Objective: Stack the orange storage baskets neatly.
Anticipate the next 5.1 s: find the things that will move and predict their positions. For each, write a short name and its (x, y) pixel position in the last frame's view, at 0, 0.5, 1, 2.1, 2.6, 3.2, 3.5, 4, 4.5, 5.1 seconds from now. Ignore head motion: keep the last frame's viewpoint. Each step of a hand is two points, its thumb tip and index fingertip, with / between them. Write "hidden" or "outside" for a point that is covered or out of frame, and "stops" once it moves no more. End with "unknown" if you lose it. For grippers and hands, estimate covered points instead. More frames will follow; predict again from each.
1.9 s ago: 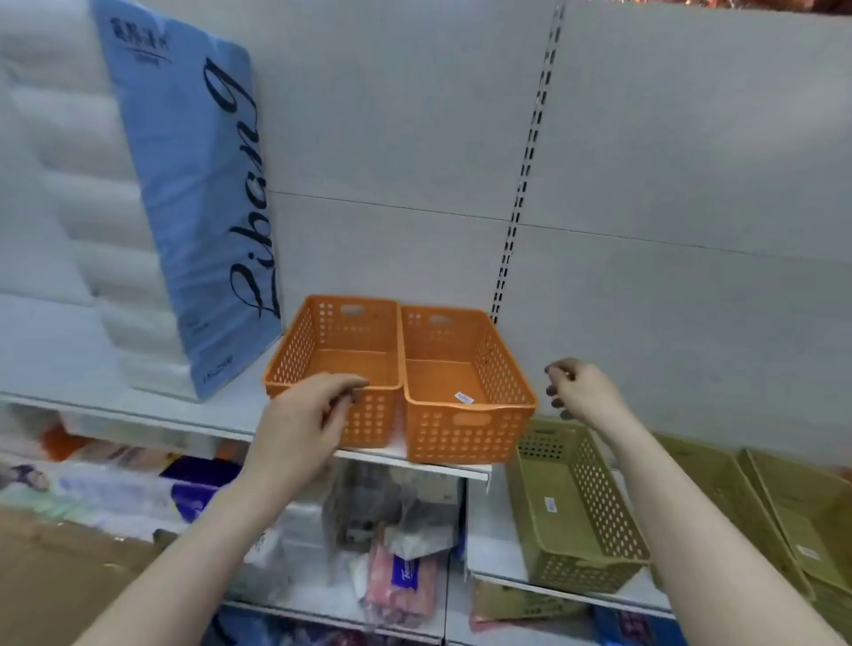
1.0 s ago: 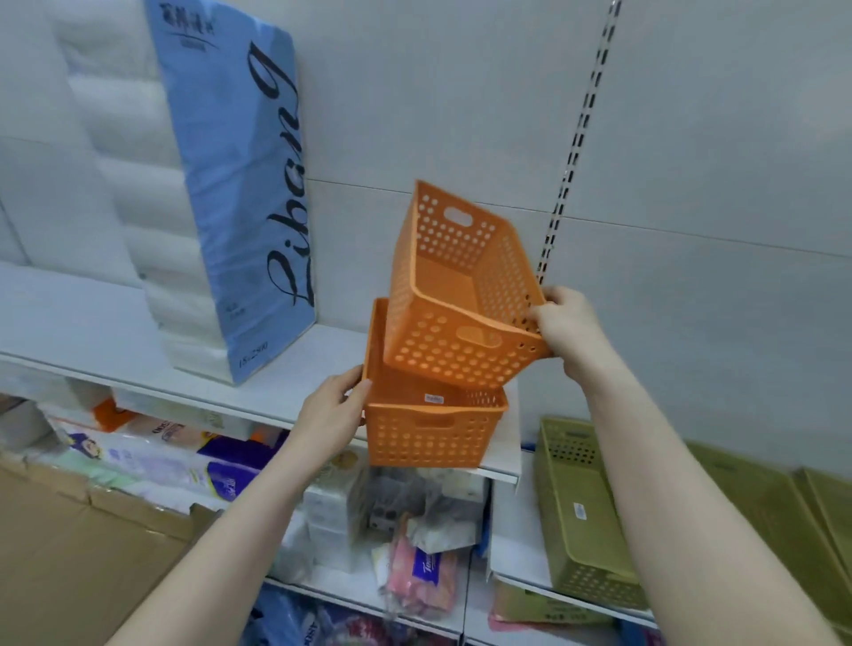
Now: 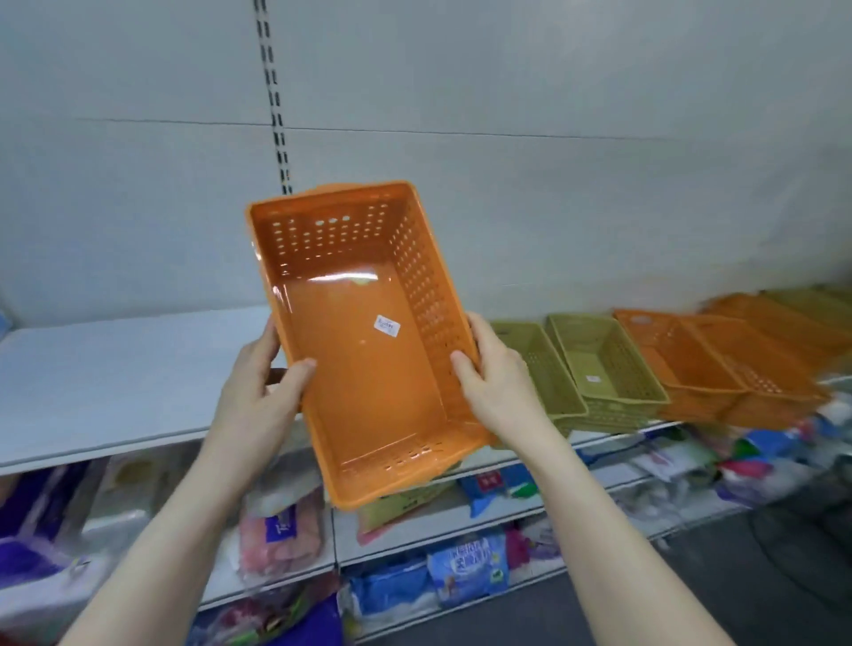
orange storage basket: (393, 480) (771, 508) (836, 401) (779, 394) (834, 367) (771, 387) (769, 390) (772, 395) (800, 381) (809, 373)
orange storage basket: (373, 340) (765, 397) (836, 318) (759, 346) (830, 360) (767, 381) (765, 385) (769, 390) (795, 376) (801, 369)
orange storage basket: (676, 362) (706, 344) (721, 334) (781, 306) (829, 292) (762, 327) (760, 328) (758, 333) (790, 347) (809, 360)
orange storage basket: (752, 366) (752, 366) (752, 366) (752, 366) (752, 366) (773, 395) (782, 391) (799, 389) (835, 377) (841, 369)
orange storage basket: (785, 326) (785, 326) (785, 326) (785, 326) (785, 326) (785, 326) (789, 331) (742, 346) (764, 278) (750, 324)
left hand: (314, 354)/(308, 307) (676, 387)/(657, 352) (703, 367)/(687, 348) (744, 370)/(748, 352) (816, 340)/(805, 335) (715, 339)/(702, 327) (712, 341)/(701, 329) (720, 349)/(706, 334) (734, 334)/(738, 324) (747, 324)/(726, 329)
right hand: (457, 352)/(450, 312) (797, 422)/(779, 393) outside (789, 360)/(776, 351) (800, 303)/(790, 291) (770, 340)/(752, 329) (797, 342)/(784, 339) (791, 332)/(781, 328) (833, 276)/(818, 270) (783, 314)/(762, 304)

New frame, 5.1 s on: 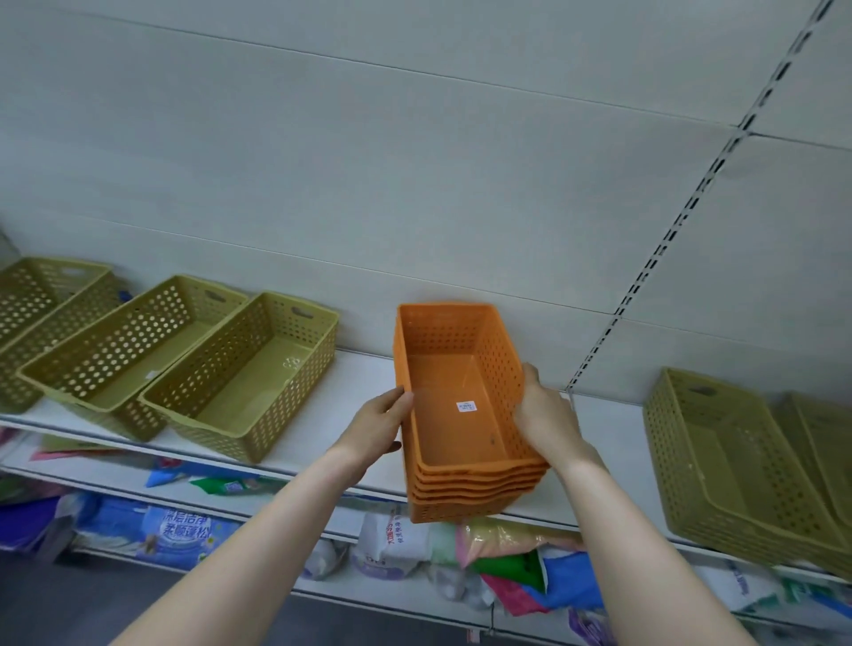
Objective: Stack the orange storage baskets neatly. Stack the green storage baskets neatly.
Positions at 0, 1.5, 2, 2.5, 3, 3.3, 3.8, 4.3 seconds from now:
orange storage basket: (473, 499) hidden hidden hidden (429, 447) stops
orange storage basket: (473, 489) hidden hidden hidden (438, 434) stops
orange storage basket: (473, 478) hidden hidden hidden (445, 421) stops
orange storage basket: (466, 513) (50, 327) stops
green storage basket: (47, 320) (47, 320) (25, 350) (52, 327) (191, 344) (189, 370) (163, 413) (157, 451)
green storage basket: (130, 353) (110, 343) (88, 367) (90, 361) (14, 412) (13, 419) outside (14, 433)
green storage basket: (246, 376) (246, 376) (246, 376) (246, 376) (242, 368) (258, 373) (142, 278) (104, 351)
left hand: (411, 386)/(418, 385) outside outside outside (11, 299)/(39, 299) (43, 338)/(63, 338) (33, 345)/(48, 335) (16, 319)/(53, 343)
right hand: (528, 398)/(521, 374) (29, 413)/outside (160, 348)/(170, 300) (185, 361)/(196, 328) (256, 365)/(291, 349) (282, 397)/(291, 399) (176, 304)/(189, 297) (141, 381)/(166, 363)

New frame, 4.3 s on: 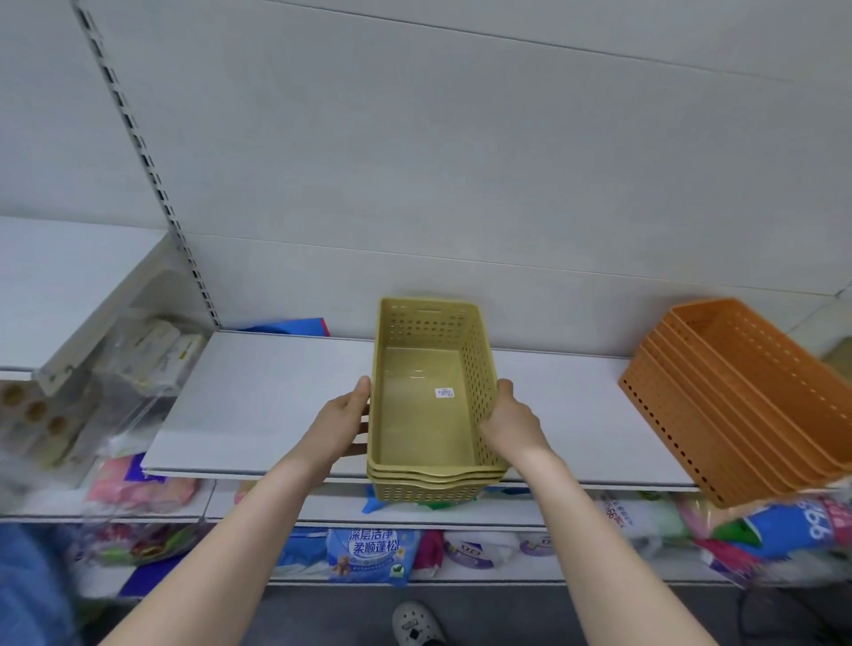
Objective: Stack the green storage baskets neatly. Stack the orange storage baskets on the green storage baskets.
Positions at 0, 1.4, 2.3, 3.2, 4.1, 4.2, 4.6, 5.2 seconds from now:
orange storage basket: (712, 426) (712, 426) (712, 426) (712, 426) (712, 426) (712, 426) (712, 426) (728, 477)
orange storage basket: (728, 416) (728, 416) (728, 416) (728, 416) (728, 416) (728, 416) (728, 416) (742, 468)
orange storage basket: (744, 404) (744, 404) (744, 404) (744, 404) (744, 404) (744, 404) (744, 404) (757, 458)
orange storage basket: (686, 437) (686, 437) (686, 437) (686, 437) (686, 437) (686, 437) (686, 437) (710, 493)
green storage basket: (434, 481) outside outside outside outside outside outside outside
green storage basket: (434, 494) outside outside outside outside outside outside outside
green storage basket: (429, 393) outside outside outside outside outside outside outside
left hand: (366, 374)/(389, 392) outside outside outside outside outside outside outside
right hand: (491, 419)/(491, 397) outside outside outside outside outside outside outside

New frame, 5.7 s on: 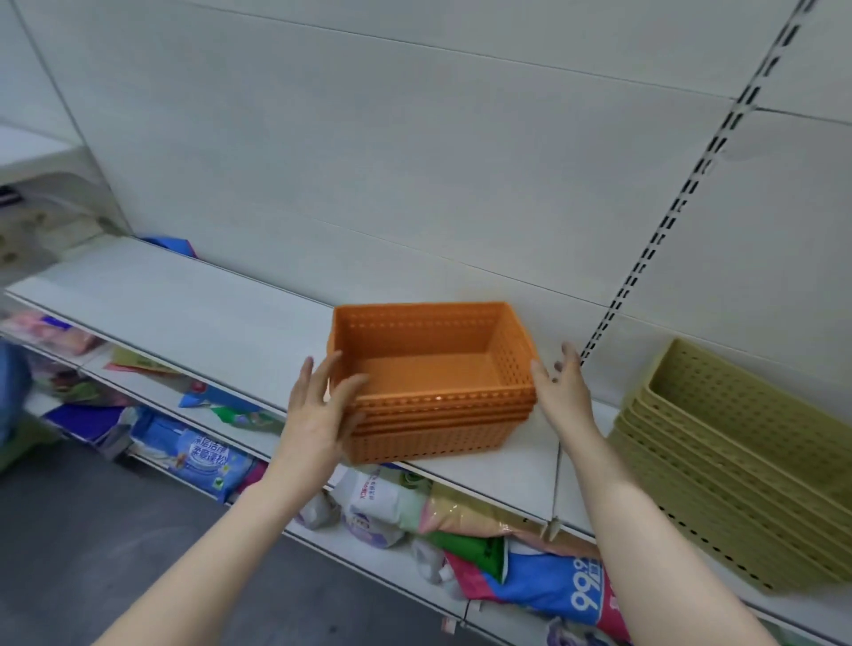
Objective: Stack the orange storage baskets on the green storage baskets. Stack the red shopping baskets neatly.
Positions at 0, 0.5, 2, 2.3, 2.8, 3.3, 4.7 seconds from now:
orange storage basket: (437, 425) (429, 417) (759, 437) (751, 433) (728, 418) stops
orange storage basket: (437, 416) (428, 406) (772, 424) (765, 422) (747, 407) stops
orange storage basket: (437, 406) (427, 393) (784, 412) (778, 411) (762, 392) stops
orange storage basket: (433, 444) (425, 441) (754, 451) (745, 445) (732, 438) stops
orange storage basket: (429, 357) (433, 344) (806, 368) (804, 362) (768, 346) stops
left hand: (363, 410)/(366, 377) (356, 391)/(346, 358) (711, 393)/(705, 349) (723, 396)/(710, 350) outside outside outside
right hand: (531, 359)/(559, 346) (532, 369)/(527, 357) outside outside outside outside outside

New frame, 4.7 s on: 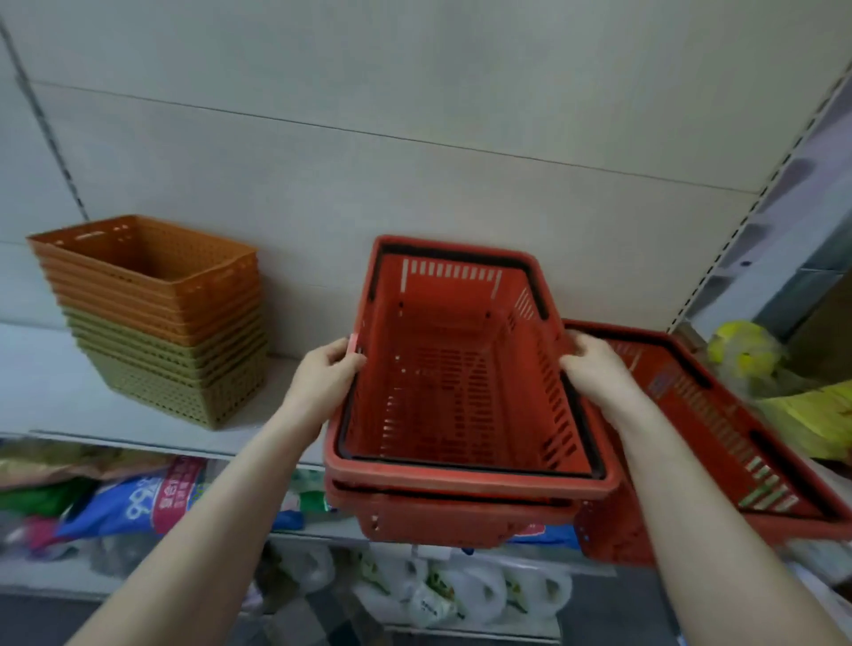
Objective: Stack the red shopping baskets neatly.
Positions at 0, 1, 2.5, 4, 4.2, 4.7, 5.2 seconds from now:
red shopping basket: (463, 366) (486, 413) (486, 413) hidden hidden hidden hidden
red shopping basket: (706, 446) (677, 446) (663, 223) (444, 436) (407, 509) outside outside
left hand: (359, 364)/(379, 354) (516, 357)/(512, 310) (507, 230)/(502, 131) (347, 421)/(319, 366) (283, 496)/(263, 430) outside outside
right hand: (560, 362)/(548, 345) (674, 387)/(690, 344) outside (533, 416)/(526, 374) (510, 484)/(501, 426) outside/(136, 631) outside

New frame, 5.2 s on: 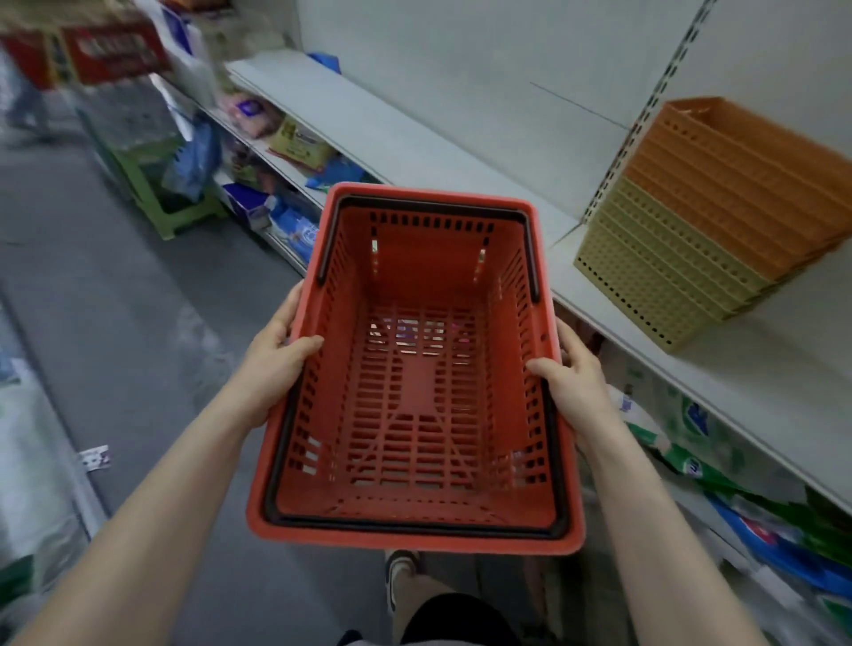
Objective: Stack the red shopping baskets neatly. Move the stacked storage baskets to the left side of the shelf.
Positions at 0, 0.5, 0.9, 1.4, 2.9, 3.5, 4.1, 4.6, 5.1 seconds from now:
red shopping basket: hidden hidden hidden (270, 27) outside outside outside outside hidden
red shopping basket: hidden hidden hidden (261, 27) (228, 19) (244, 16) (379, 153) (379, 153) hidden
red shopping basket: (419, 373) (293, 141) (219, 27) outside outside outside outside outside hidden
left hand: (319, 340)/(312, 271) (214, 141)/(195, 82) (154, 14)/outside outside outside outside (246, 3)/outside (368, 120)/(390, 109) (568, 174)/(591, 146)
right hand: (530, 367)/(532, 311) (387, 145)/(375, 104) (309, 40)/(297, 8) outside (256, 6)/outside (279, 4)/outside (287, 34)/(305, 27) (400, 178)/(428, 177) (622, 223)/(671, 233)

